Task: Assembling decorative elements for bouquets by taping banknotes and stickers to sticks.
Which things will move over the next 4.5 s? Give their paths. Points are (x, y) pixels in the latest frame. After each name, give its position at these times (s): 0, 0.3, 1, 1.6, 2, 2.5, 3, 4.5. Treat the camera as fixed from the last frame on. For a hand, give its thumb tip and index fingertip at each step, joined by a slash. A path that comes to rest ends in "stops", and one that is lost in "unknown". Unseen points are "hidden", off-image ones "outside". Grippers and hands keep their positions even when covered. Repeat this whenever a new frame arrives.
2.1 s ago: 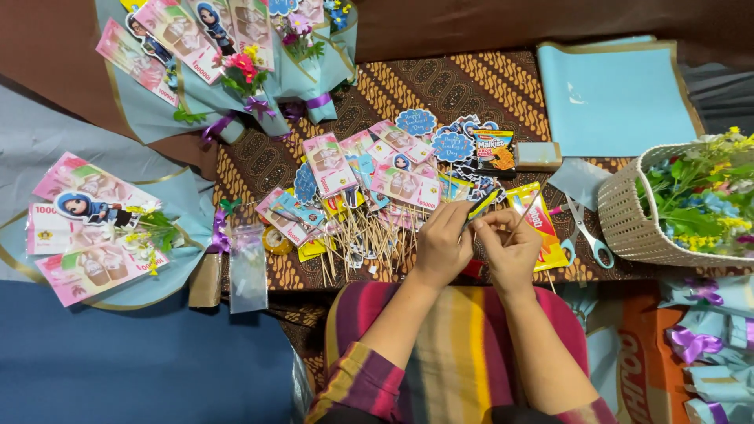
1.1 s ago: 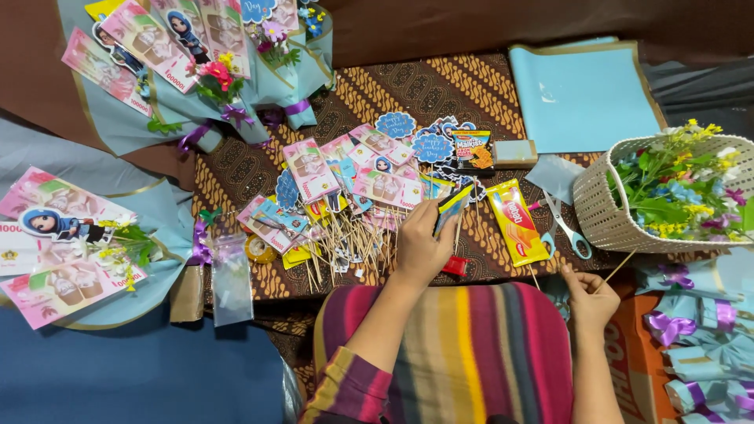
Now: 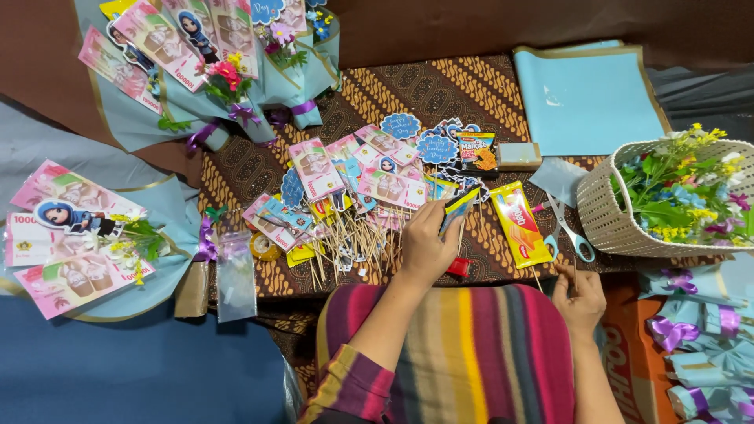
blue and yellow Malkist snack packet: (459, 208) (450, 210) (425, 206) (446, 200) (422, 191) (429, 192) (419, 190) (438, 190)
wooden skewer: (575, 271) (605, 268) (470, 208) (491, 203) (459, 218) (444, 220) (437, 220) (449, 223)
left hand: (462, 214)/(454, 206) (455, 211)/(431, 226) (423, 192)/(420, 199) (449, 207)/(444, 196) (422, 195)/(419, 185) (439, 202)/(429, 192) (426, 193)/(419, 188) (450, 203)/(440, 190)
right hand: (562, 276)/(559, 267) (581, 261)/(585, 252) (449, 221)/(452, 217) (461, 215)/(463, 212) (463, 222)/(450, 233) (449, 224)/(444, 249) (446, 228)/(433, 241) (448, 214)/(454, 214)

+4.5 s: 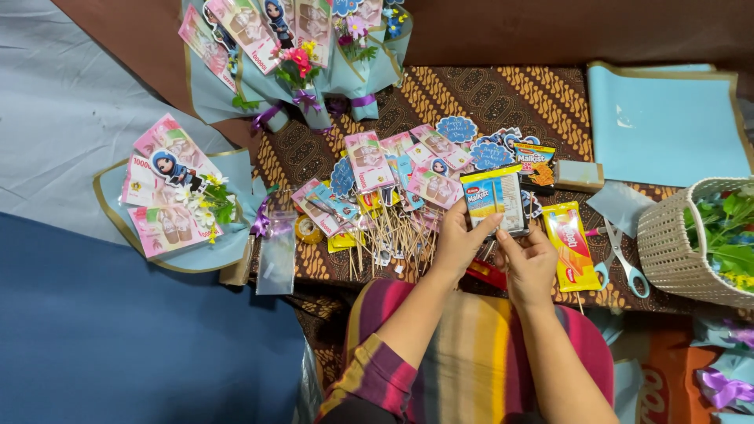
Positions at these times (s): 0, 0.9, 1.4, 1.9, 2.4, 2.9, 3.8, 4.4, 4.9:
blue and yellow Malkist snack packet: (494, 201) (438, 181) (462, 191) (476, 196) (488, 205) (472, 198) (473, 196) (494, 208) (501, 207)
wooden skewer: (500, 236) (456, 206) (491, 223) (483, 244) (491, 238) (481, 234) (484, 235) (496, 251) (503, 249)
left hand: (505, 216)/(495, 202) (454, 195)/(441, 187) (472, 207)/(461, 198) (477, 206)/(476, 201) (494, 215)/(489, 209) (478, 206)/(476, 201) (483, 207)/(479, 201) (507, 222)/(497, 219) (513, 223)/(503, 216)
right hand: (500, 227)/(506, 227) (524, 233)/(519, 228) (503, 234)/(500, 229) (495, 262)/(489, 222) (497, 245)/(493, 240) (485, 246)/(484, 239) (491, 242)/(492, 241) (497, 238)/(509, 221) (500, 234)/(516, 220)

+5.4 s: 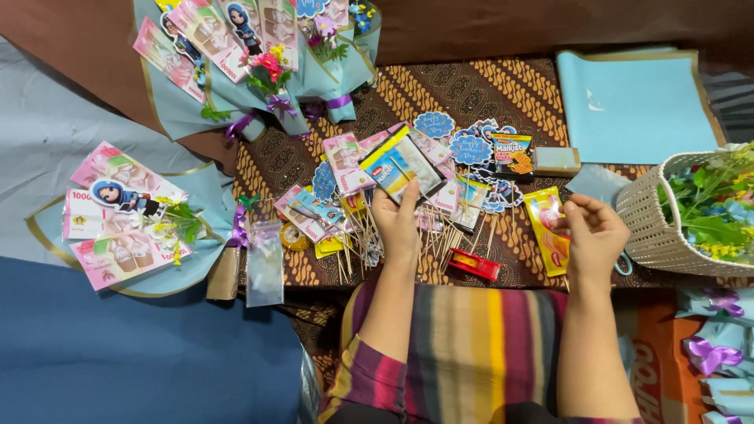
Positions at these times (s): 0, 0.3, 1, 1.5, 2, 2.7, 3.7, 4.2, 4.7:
blue and yellow Malkist snack packet: (402, 167) (396, 168) (470, 181) (480, 184) (480, 183) (480, 185) (483, 195) (481, 194) (498, 203)
wooden skewer: (426, 203) (425, 204) (490, 214) (498, 217) (500, 216) (499, 217) (488, 242) (485, 243) (488, 253)
red tape dispenser: (474, 265) (472, 263) (492, 256) (488, 258) (485, 257) (486, 262) (465, 267) stops
left hand: (415, 183)/(406, 178) (407, 187)/(395, 179) (479, 190)/(470, 191) (484, 195)/(474, 197) (482, 197)/(471, 198) (480, 199)/(470, 199) (485, 209)/(484, 197) (483, 210)/(482, 197) (496, 222)/(497, 206)
right hand: (568, 203)/(572, 198) (485, 288)/(486, 256) (492, 268)/(490, 251) (494, 255)/(494, 254) (516, 264)/(522, 267) (508, 262)/(515, 264) (502, 266)/(499, 262) (482, 269)/(479, 270) (517, 230)/(515, 227)

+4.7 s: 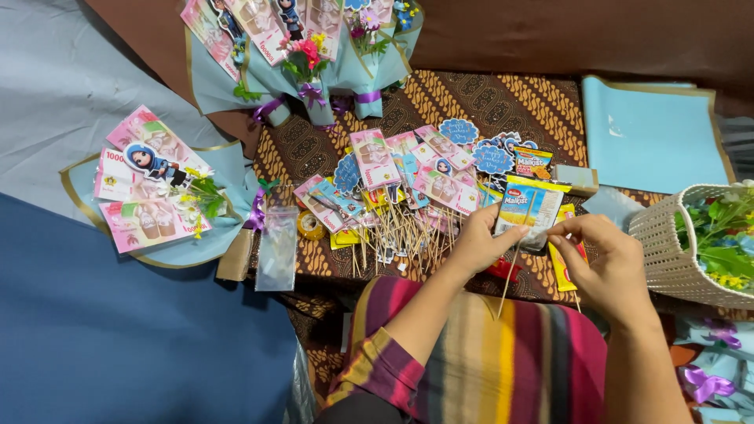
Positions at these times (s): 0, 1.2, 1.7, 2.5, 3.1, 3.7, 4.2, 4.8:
blue and yellow Malkist snack packet: (530, 211) (531, 214) (530, 211) (534, 211) (538, 212) (518, 218) (503, 214) (530, 205)
wooden skewer: (515, 259) (512, 267) (514, 266) (516, 262) (517, 259) (505, 275) (497, 277) (520, 257)
left hand: (526, 229)/(528, 214) (528, 230)/(527, 221) (526, 228)/(525, 218) (526, 229)/(524, 223) (529, 225)/(524, 211) (517, 206)/(508, 221) (494, 198)/(496, 216) (530, 212)/(529, 211)
right hand: (553, 238)/(552, 234) (535, 209)/(535, 208) (536, 203)/(533, 206) (538, 205)/(564, 172) (548, 203)/(548, 216) (527, 207)/(533, 203) (508, 207)/(530, 180) (548, 196)/(551, 175)

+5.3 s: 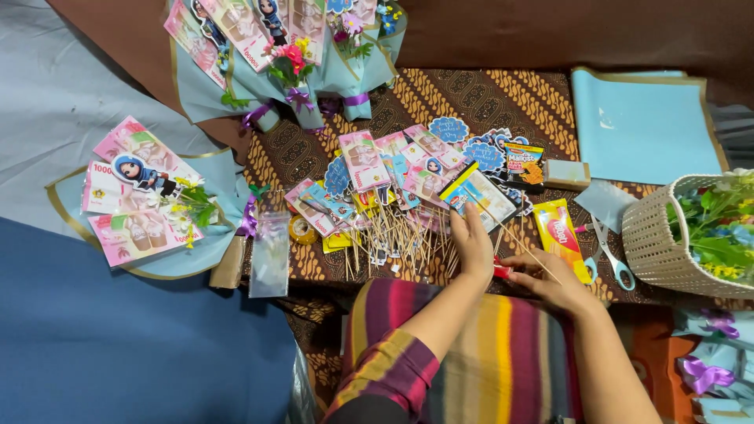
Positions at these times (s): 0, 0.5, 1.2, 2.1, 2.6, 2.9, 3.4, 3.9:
blue and yellow Malkist snack packet: (478, 199) (474, 200) (496, 200) (498, 200) (499, 200) (495, 197) (501, 202) (517, 209)
wooden skewer: (518, 239) (520, 235) (530, 233) (524, 228) (529, 231) (527, 228) (518, 238) (512, 259)
left hand: (466, 215)/(470, 212) (471, 220)/(465, 212) (493, 214)/(487, 205) (495, 213)/(493, 213) (496, 212)/(496, 213) (490, 211)/(491, 206) (509, 224)/(497, 193) (520, 235)/(510, 205)
right hand: (506, 277)/(500, 263) (507, 268)/(507, 264) (514, 265)/(517, 268) (526, 277)/(524, 276) (520, 274)/(521, 274) (531, 277)/(528, 273) (548, 271)/(545, 265) (532, 275)/(529, 269)

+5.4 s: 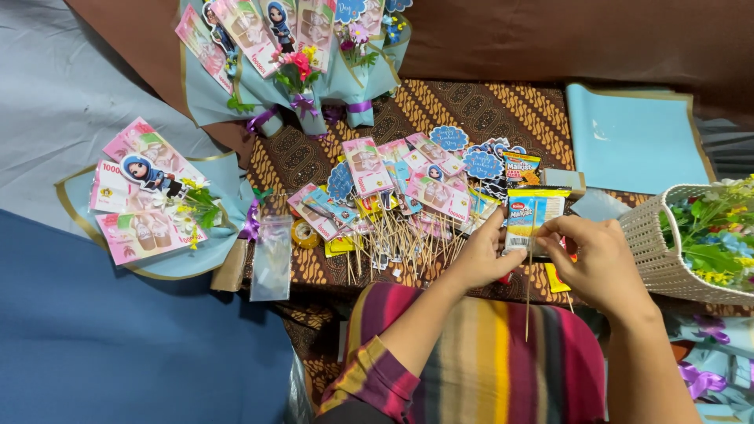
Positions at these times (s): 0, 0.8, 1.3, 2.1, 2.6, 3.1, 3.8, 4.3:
blue and yellow Malkist snack packet: (535, 220) (533, 219) (523, 217) (528, 219) (500, 200) (488, 203) stops
wooden skewer: (529, 274) (526, 277) (521, 268) (518, 270) (510, 247) (502, 238) stops
left hand: (525, 251)/(528, 213) (530, 245)/(525, 221) (518, 231)/(517, 205) (527, 228)/(522, 217) (501, 208)/(495, 195) (484, 207)/(484, 206) (485, 198)/(480, 203) (485, 202)/(482, 209)
right hand: (540, 241)/(540, 240) (534, 235)/(535, 239) (531, 226)/(569, 193) (534, 228)/(535, 221) (526, 234)/(510, 243) (506, 241)/(498, 240) stops

